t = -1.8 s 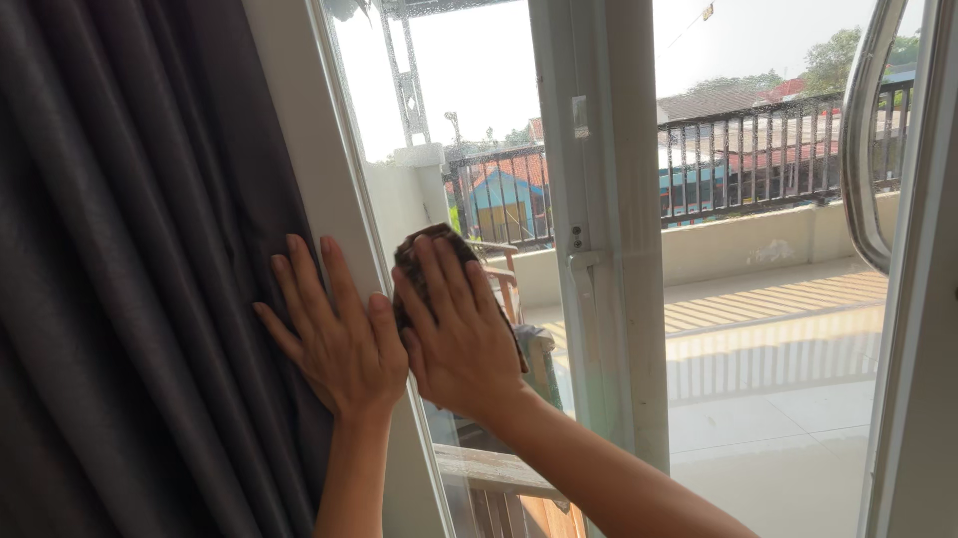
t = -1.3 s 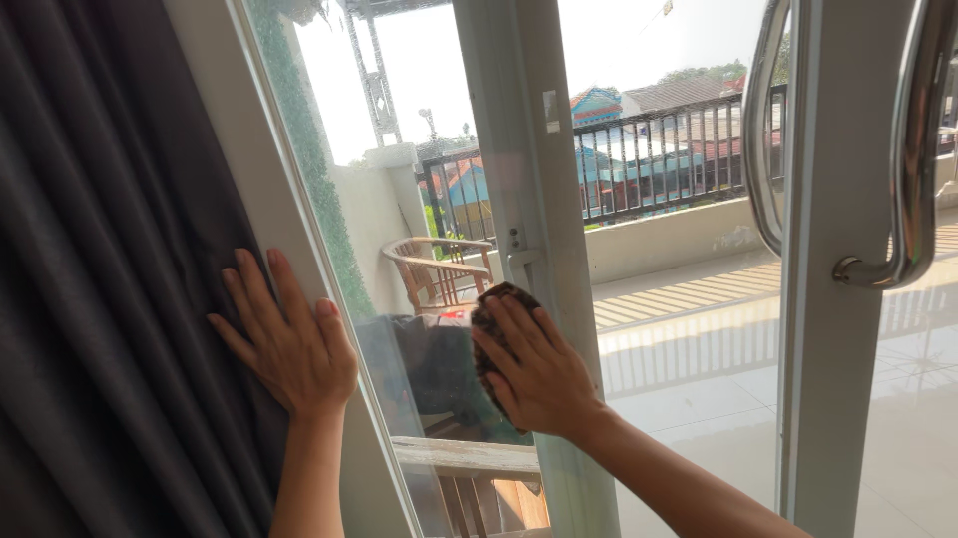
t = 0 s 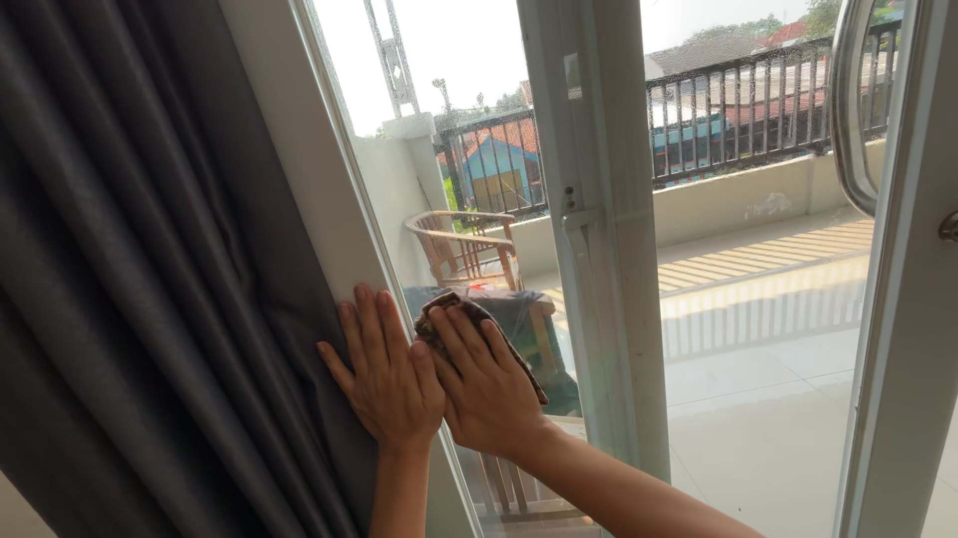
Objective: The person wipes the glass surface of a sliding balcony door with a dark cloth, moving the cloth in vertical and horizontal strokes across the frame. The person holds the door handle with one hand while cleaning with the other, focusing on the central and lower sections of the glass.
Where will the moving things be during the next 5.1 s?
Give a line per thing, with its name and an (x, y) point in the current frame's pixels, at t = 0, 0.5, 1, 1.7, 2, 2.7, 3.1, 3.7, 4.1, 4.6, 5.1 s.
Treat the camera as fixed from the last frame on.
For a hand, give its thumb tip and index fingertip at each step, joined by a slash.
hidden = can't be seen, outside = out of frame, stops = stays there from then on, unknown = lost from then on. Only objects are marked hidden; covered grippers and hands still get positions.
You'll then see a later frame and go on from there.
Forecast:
dark brown patterned cloth: (476, 347) (578, 250) (784, 281) (463, 288) (532, 220) (801, 244) (568, 365) (505, 228) (734, 165) (752, 279) (431, 278)
left hand: (415, 342)/(381, 294) (419, 349)/(377, 299) (412, 346)/(367, 299) (416, 346)/(375, 298) (408, 348)/(361, 302) (401, 349)/(352, 299) (405, 349)/(363, 298) (393, 353)/(352, 305) (391, 359)/(343, 309) (400, 354)/(354, 306) (396, 350)/(364, 301)
right hand: (441, 386)/(428, 333) (544, 278)/(545, 218) (747, 293)/(779, 233) (429, 332)/(401, 278) (497, 253)/(482, 192) (764, 257)/(804, 198) (533, 401)/(520, 351) (470, 263)/(453, 199) (695, 184)/(718, 114) (713, 289)/(753, 231) (399, 320)/(369, 261)

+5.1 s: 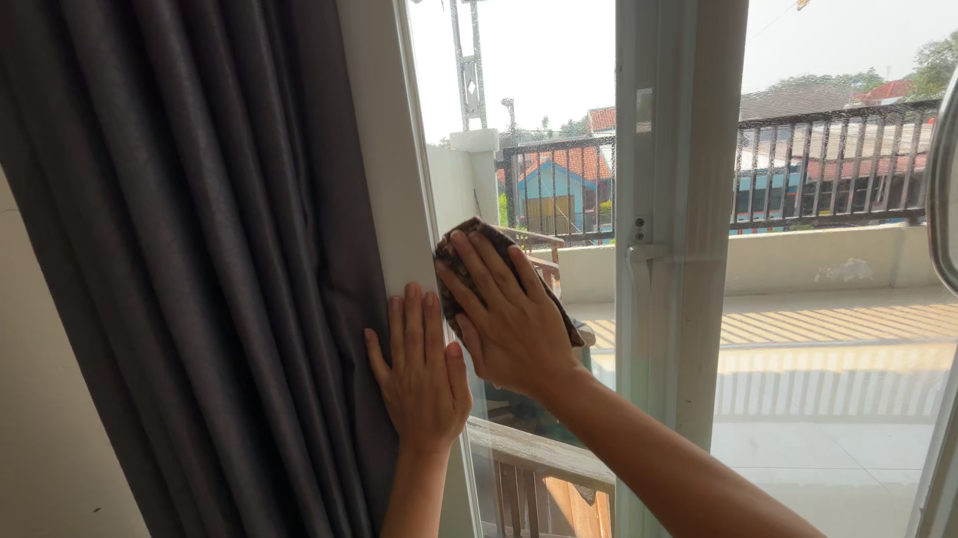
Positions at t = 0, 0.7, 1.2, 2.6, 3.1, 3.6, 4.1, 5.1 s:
dark brown patterned cloth: (494, 284) (813, 173) (821, 393) (800, 239) (846, 115) (852, 166) (794, 438) (778, 459)
left hand: (451, 343)/(430, 295) (438, 343)/(413, 296) (457, 350)/(409, 300) (805, 281)/(826, 213) (904, 147)/(918, 76) (914, 199)/(927, 129) (808, 460)/(864, 418) (819, 487)/(847, 438)
right hand: (459, 317)/(443, 260) (765, 186)/(811, 109) (804, 403)/(805, 352) outside outside outside outside outside

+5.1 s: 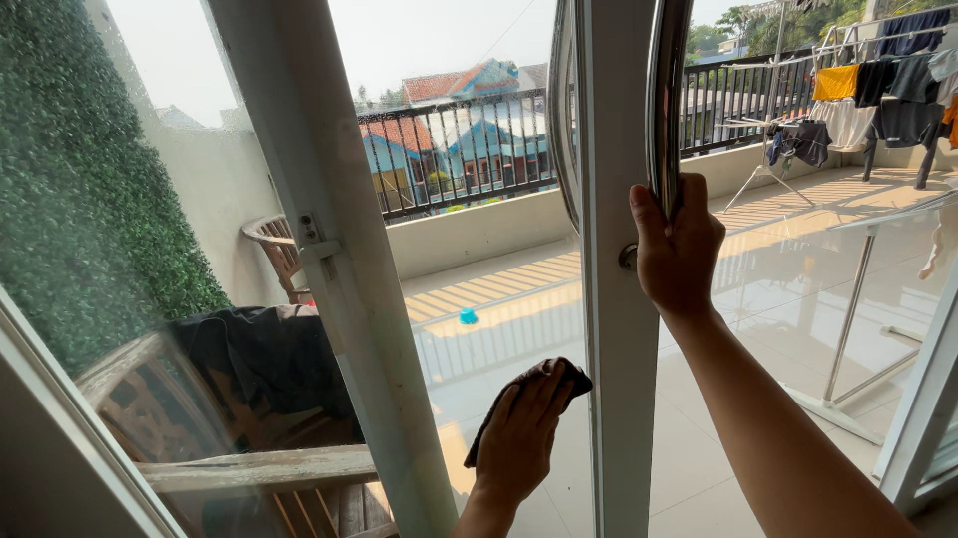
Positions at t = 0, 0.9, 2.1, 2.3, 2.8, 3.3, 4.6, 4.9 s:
dark brown patterned cloth: (527, 403) (511, 363) (484, 198) (499, 251) (511, 331) (516, 215) (554, 302) (538, 369)
left hand: (559, 417)/(569, 370) (552, 375)/(554, 332) (532, 219)/(527, 173) (545, 266)/(545, 224) (545, 355)/(567, 312) (555, 236)/(560, 178) (591, 310)/(589, 264) (564, 384)/(581, 339)

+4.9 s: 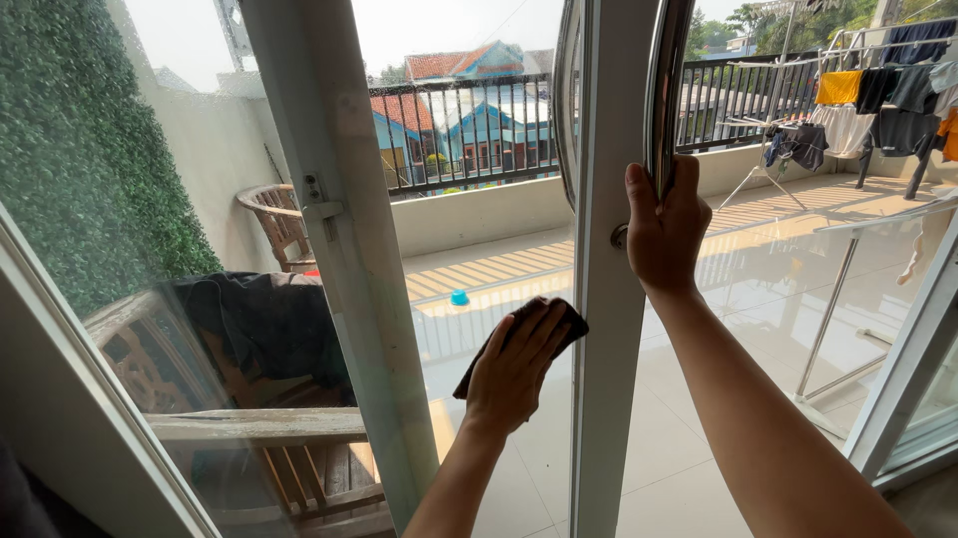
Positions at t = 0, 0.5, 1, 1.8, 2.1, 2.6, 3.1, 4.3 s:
dark brown patterned cloth: (522, 344) (526, 115) (537, 317) (510, 139) (545, 224) (398, 301) (186, 350) (534, 310)
left hand: (547, 359)/(565, 315) (572, 127)/(573, 65) (560, 335)/(574, 293) (549, 154)/(543, 89) (580, 231)/(575, 176) (436, 306)/(419, 259) (238, 352)/(194, 309) (563, 321)/(565, 275)
right hand: (637, 167)/(652, 178) (634, 170)/(649, 179) (636, 172)/(651, 183) (637, 175)/(651, 184) (638, 176)/(654, 187) (658, 183)/(671, 193) (574, 308)/(627, 277) (596, 310)/(601, 267)

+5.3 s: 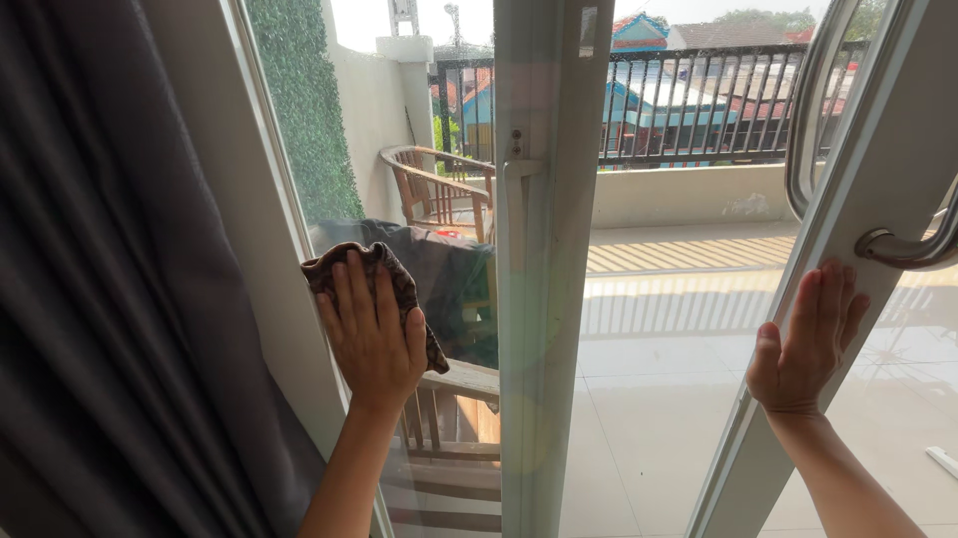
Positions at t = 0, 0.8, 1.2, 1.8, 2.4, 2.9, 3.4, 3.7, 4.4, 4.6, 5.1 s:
dark brown patterned cloth: (371, 302) (705, 320) (726, 337) (670, 293) (578, 319) (574, 300) (576, 279) (587, 252) (553, 344) (582, 250) (515, 383)
left hand: (413, 310)/(379, 267) (735, 347)/(756, 305) (725, 366)/(752, 339) (325, 268)/(297, 209) (326, 279)/(301, 227) stops
right hand: (775, 325)/(814, 269) (799, 332)/(813, 273) (756, 343)/(746, 291) (613, 307)/(645, 257) (541, 334)/(515, 319) (553, 307)/(531, 293) (551, 286)/(534, 271) (558, 252)/(546, 229) (533, 363)/(502, 344) (548, 254)/(543, 221) (503, 408)/(468, 376)

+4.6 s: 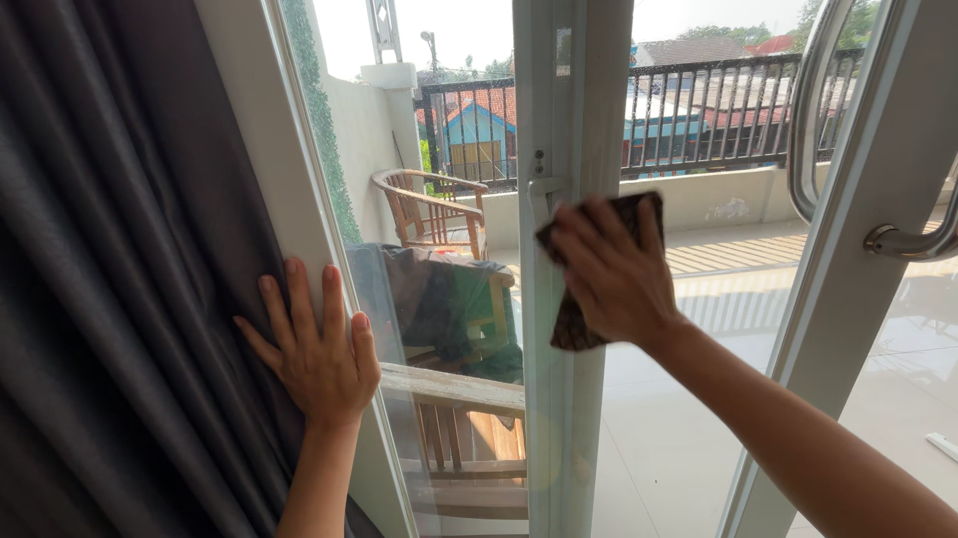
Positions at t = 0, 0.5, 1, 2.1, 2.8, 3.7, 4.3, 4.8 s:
dark brown patterned cloth: (603, 266) (543, 400) (637, 200) (648, 315) (610, 302) (515, 303) (496, 276) (443, 368)
left hand: (360, 316)/(331, 267) (358, 316)/(331, 267) (359, 314)/(332, 264) (350, 331)/(319, 280) (348, 338)/(312, 290) (344, 340)/(313, 289) (345, 339)/(315, 293) (347, 339)/(322, 290)
right hand: (570, 272)/(563, 241) (532, 426)/(497, 396) (586, 199)/(623, 127) (609, 321)/(627, 269) (573, 305)/(602, 250) (496, 314)/(482, 296) (489, 271)/(480, 247) (438, 382)/(428, 357)

